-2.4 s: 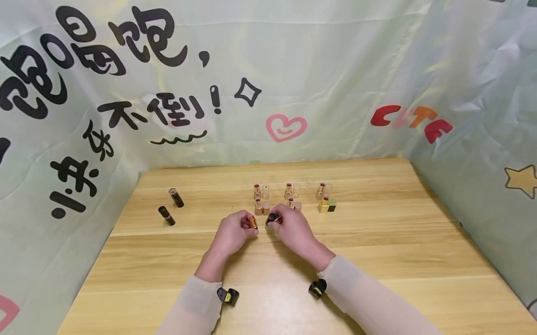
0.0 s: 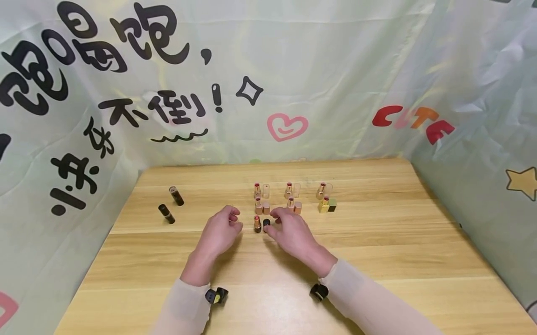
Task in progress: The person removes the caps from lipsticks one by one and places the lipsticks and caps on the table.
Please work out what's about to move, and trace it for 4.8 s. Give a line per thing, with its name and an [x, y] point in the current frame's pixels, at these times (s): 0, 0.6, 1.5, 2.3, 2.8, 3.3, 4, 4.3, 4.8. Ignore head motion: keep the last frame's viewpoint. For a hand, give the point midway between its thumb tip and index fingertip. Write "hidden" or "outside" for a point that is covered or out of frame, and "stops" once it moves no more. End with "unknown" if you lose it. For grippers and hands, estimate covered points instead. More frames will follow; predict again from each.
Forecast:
pink lipstick with black base: [170, 219] [169, 217] [167, 214] [171, 217] [191, 212] [232, 213] [277, 228] [285, 233] [292, 239]
black lipstick cap: [164, 210] [164, 210] [163, 209] [167, 214] [188, 204] [232, 203] [278, 215] [288, 221] [295, 227]
left hand: [244, 219] [212, 208] [170, 205] [171, 210] [193, 199] [237, 210] [285, 231] [295, 236] [303, 242]
right hand: [271, 222] [253, 221] [215, 227] [217, 228] [223, 225] [243, 211] [278, 218] [288, 223] [294, 231]

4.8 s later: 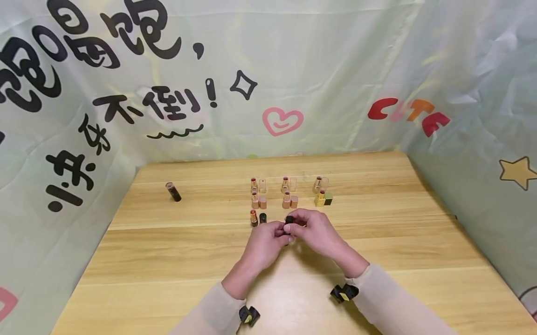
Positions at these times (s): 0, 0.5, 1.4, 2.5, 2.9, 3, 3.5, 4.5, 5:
pink lipstick with black base: [288, 233] [289, 232] [291, 231] [293, 220] stops
black lipstick cap: [289, 221] [291, 218] [295, 214] [305, 220] [300, 220] stops
left hand: [298, 235] [299, 233] [302, 231] [300, 225] [296, 222] [296, 220] [295, 219] [288, 229] unknown
right hand: [289, 225] [291, 223] [294, 218] [307, 223] [303, 224] [302, 224] [302, 224] [308, 216] [290, 211]

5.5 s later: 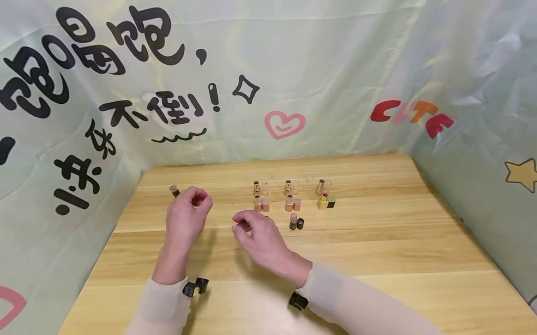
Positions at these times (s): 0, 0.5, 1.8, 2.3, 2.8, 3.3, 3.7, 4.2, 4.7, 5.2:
red lipstick in black tube: [177, 194] [178, 195] [183, 201] [185, 202] [203, 195] [239, 195] [270, 204] [295, 215] [297, 219] [298, 221]
translucent purple lipstick cap: [174, 189] [176, 191] [176, 194] [180, 196] [199, 187] [240, 186] [271, 196] [296, 203] [299, 207] [300, 210]
left hand: [210, 199] [185, 191] [181, 192] [186, 198] [207, 193] [244, 197] [276, 206] [302, 219] [306, 225] [306, 228]
right hand: [237, 225] [223, 227] [222, 229] [221, 229] [225, 214] [248, 193] [270, 202] [293, 209] [297, 210] [299, 212]

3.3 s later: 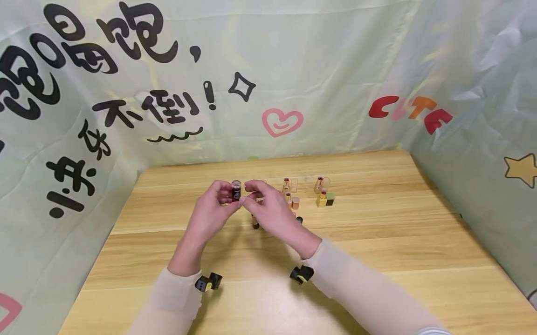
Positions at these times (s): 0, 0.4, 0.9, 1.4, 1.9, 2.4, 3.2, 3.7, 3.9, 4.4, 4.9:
red lipstick in black tube: [236, 195] [268, 204] [293, 214] [296, 219] [297, 220] [298, 224] [301, 227] [318, 233] [320, 225] [325, 218] [327, 216]
translucent purple lipstick cap: [237, 186] [268, 196] [294, 203] [297, 207] [298, 209] [301, 212] [307, 211] [332, 201] [337, 205] [336, 217] [336, 217]
left hand: [242, 197] [274, 205] [301, 219] [305, 225] [305, 227] [307, 228] [310, 232] [324, 237] [328, 229] [328, 222] [330, 220]
right hand: [246, 193] [268, 201] [291, 208] [296, 209] [298, 212] [300, 215] [306, 213] [332, 201] [338, 205] [337, 218] [338, 217]

